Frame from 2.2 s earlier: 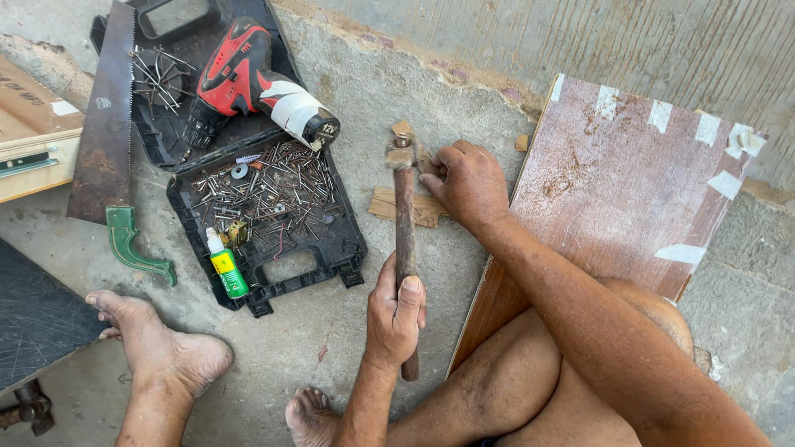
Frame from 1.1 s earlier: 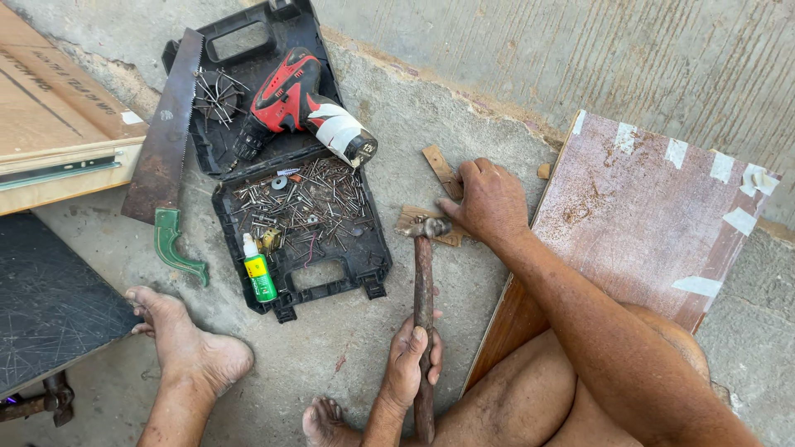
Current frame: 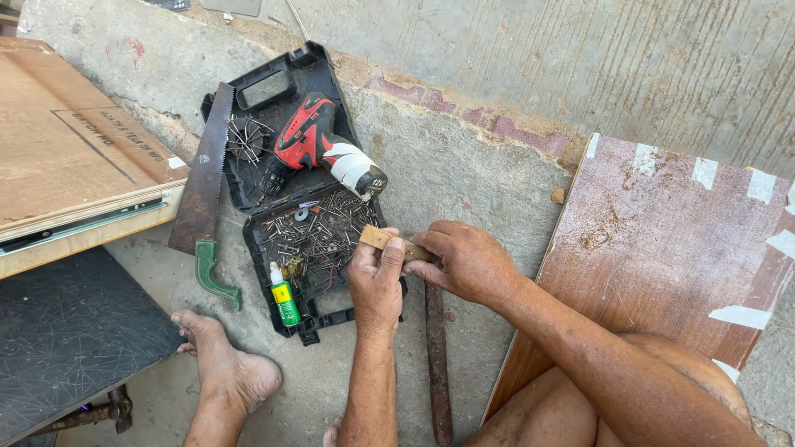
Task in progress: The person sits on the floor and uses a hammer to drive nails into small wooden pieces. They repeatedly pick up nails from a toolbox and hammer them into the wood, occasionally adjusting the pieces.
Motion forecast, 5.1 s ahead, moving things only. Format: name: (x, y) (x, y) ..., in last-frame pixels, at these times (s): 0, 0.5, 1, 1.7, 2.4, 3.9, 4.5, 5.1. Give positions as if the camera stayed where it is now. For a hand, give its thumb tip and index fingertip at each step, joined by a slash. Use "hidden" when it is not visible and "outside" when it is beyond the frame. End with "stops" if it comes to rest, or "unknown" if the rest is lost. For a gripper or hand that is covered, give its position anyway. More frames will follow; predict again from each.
hammer with worn wooden handle: (436, 341) (436, 341) (436, 341) (436, 341) (424, 332) (431, 326) (432, 324) (430, 333)
short flat wood piece: (386, 241) (385, 244) (422, 194) (427, 195) (427, 195) (435, 189) stops
left hand: (395, 242)/(396, 233) (396, 243)/(402, 240) (434, 208)/(429, 202) (416, 284)/(406, 269) (444, 353)/(414, 320) (452, 352)/(422, 320) (453, 352)/(421, 318) (448, 375)/(445, 340)
right hand: (414, 274)/(419, 245) (436, 268)/(428, 247) (480, 189)/(479, 184) (529, 210)/(551, 202) (545, 220)/(554, 213) (434, 206)/(431, 198) (434, 201)/(431, 192) (432, 202)/(432, 189)

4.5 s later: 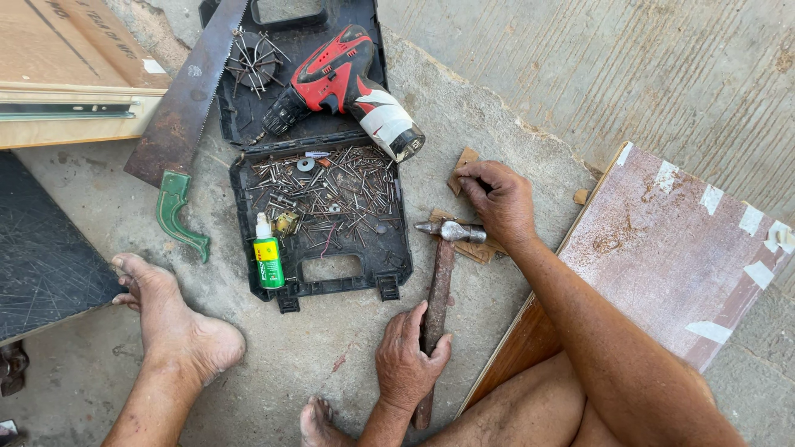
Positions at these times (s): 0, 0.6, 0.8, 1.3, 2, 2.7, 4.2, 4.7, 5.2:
hammer with worn wooden handle: (437, 307) (443, 315) (437, 279) (444, 257) (428, 261) (441, 252) (417, 295) (409, 350) (418, 361)
short flat wood piece: (462, 170) (463, 172) (463, 171) (462, 172) (460, 175) hidden (460, 184) (447, 191) (441, 186)
left hand: (447, 339)/(420, 301) (455, 359)/(444, 326) (455, 326)/(427, 290) (449, 297)/(427, 268) (435, 292)/(415, 268) (440, 293)/(422, 270) (423, 325)/(418, 304) (408, 392)/(404, 388) (338, 337)/(328, 319)

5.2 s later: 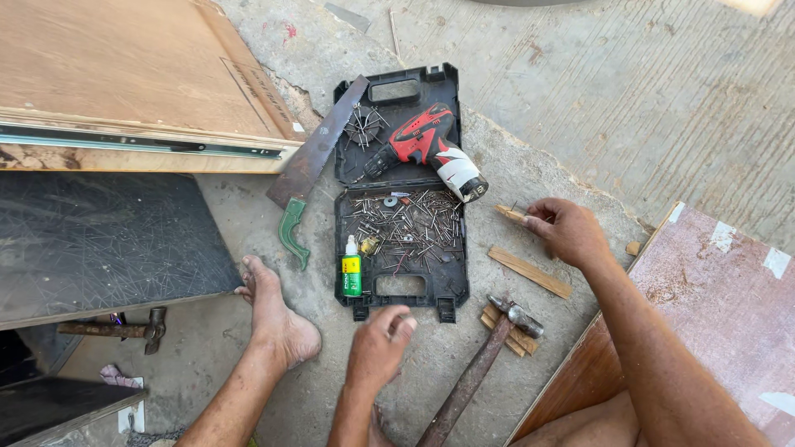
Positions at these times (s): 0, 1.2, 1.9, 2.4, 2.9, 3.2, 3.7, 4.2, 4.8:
left hand: (414, 326)/(407, 312) (425, 233)/(422, 226) (443, 246)/(448, 234) (442, 232)/(442, 216) (441, 231)/(438, 225) (439, 234)/(439, 228) (433, 251)/(434, 245) (443, 245)/(442, 242) (438, 230)/(434, 229)
right hand: (526, 223)/(532, 212) (548, 223)/(547, 215) (546, 228)/(543, 220) (544, 231)/(540, 222) (540, 234)/(536, 225) stops

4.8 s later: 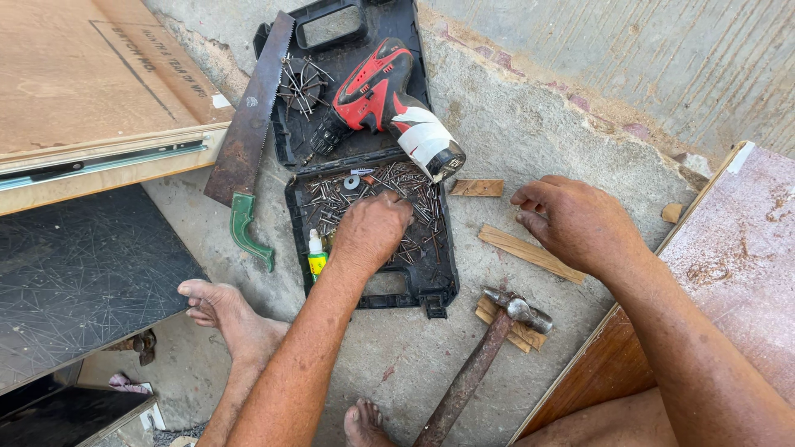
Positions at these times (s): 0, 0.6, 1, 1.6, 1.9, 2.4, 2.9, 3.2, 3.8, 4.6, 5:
hammer with worn wooden handle: (475, 368) (475, 368) (475, 368) (475, 368) (476, 365) (477, 356) (482, 336) (478, 334) (475, 316) (477, 307) (483, 317)
left hand: (404, 220)/(400, 217) (410, 219)/(405, 222) (487, 242)/(479, 235) (447, 369)/(437, 347) (478, 416)/(445, 369) (475, 416)/(450, 378) (488, 397)/(464, 355) (487, 393)/(461, 351) (482, 387)/(457, 344) (478, 373)/(459, 336) (481, 377)/(463, 340)
right hand: (524, 219)/(522, 204) (513, 231)/(509, 219) (497, 235)/(495, 231) (511, 238)/(513, 229) (514, 242)/(514, 232) (515, 243)/(514, 233) (518, 246)/(513, 238) (517, 246)/(511, 235) (534, 269)/(539, 234) (534, 260)/(541, 239) (541, 262)/(546, 240)

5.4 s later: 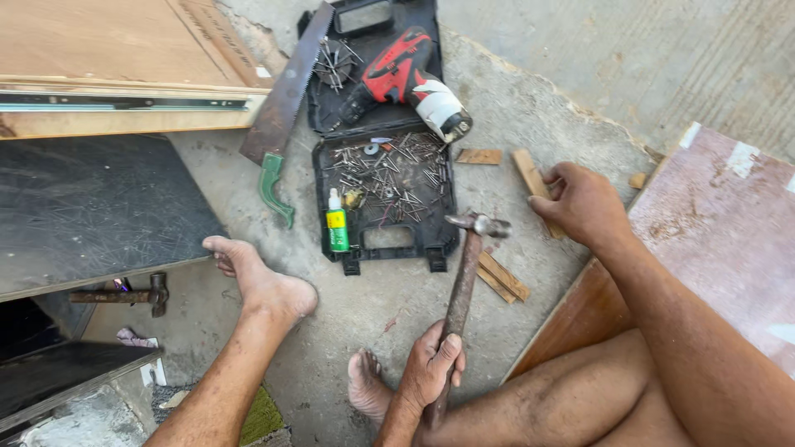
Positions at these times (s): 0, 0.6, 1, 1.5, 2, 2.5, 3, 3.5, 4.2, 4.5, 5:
hammer with worn wooden handle: (458, 310) (457, 323) (457, 323) (457, 323) (457, 323) (457, 323) (457, 323) (457, 323) (466, 312) (470, 290) (471, 270)
long wood strip: (537, 190) (514, 176) (521, 172) (524, 171) (521, 173) (522, 168) (522, 168) (529, 150) (524, 169) stops
left hand: (211, 243)/(225, 257) (408, 230)/(407, 224) (405, 197)/(413, 183) (398, 162)/(395, 155) (409, 199)/(410, 199) (426, 193)/(422, 193) (497, 193)/(502, 181) (508, 190)/(509, 169) (468, 350)/(450, 326) (479, 333)/(455, 286) (481, 305)/(456, 267)
right hand: (532, 204)/(548, 183) (519, 203)/(501, 192) (523, 204)/(510, 187) (525, 202)/(513, 182) (529, 186)/(516, 169) (555, 164)/(556, 156) (525, 191)/(521, 181) (512, 195)/(515, 188) stops

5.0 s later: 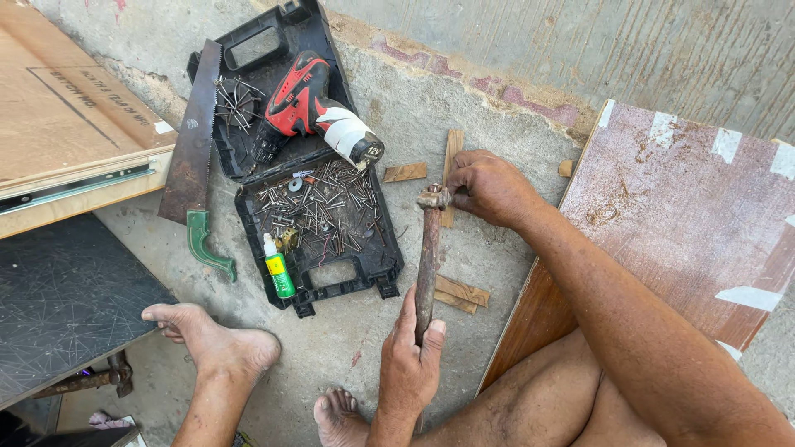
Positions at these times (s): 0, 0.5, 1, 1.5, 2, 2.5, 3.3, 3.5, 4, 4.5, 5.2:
hammer with worn wooden handle: (425, 286) (416, 284) (421, 281) (448, 259) (465, 225) (451, 233) (434, 364) stops
long wood strip: (450, 174) (447, 177) (456, 177) (492, 147) (495, 135) (490, 143) (452, 179) (454, 180) (446, 176) stops
left hand: (440, 321)/(410, 285) (432, 319)/(403, 283) (438, 317)/(407, 283) (461, 295)/(431, 259) (465, 274)/(441, 236) (458, 276)/(436, 241) (434, 370)/(427, 377) (353, 276)/(354, 274) (343, 229)/(325, 234) (348, 233)/(347, 236) (356, 224)/(352, 223)
right hand: (452, 201)/(453, 191) (451, 200)/(450, 187) (458, 155)/(464, 151) (494, 124)/(501, 121) (495, 126)/(501, 120) (494, 126)/(501, 122) (458, 162)/(463, 148) (461, 160)/(464, 139) (457, 160)/(456, 142) (459, 154)/(459, 141) (466, 300)/(464, 286)

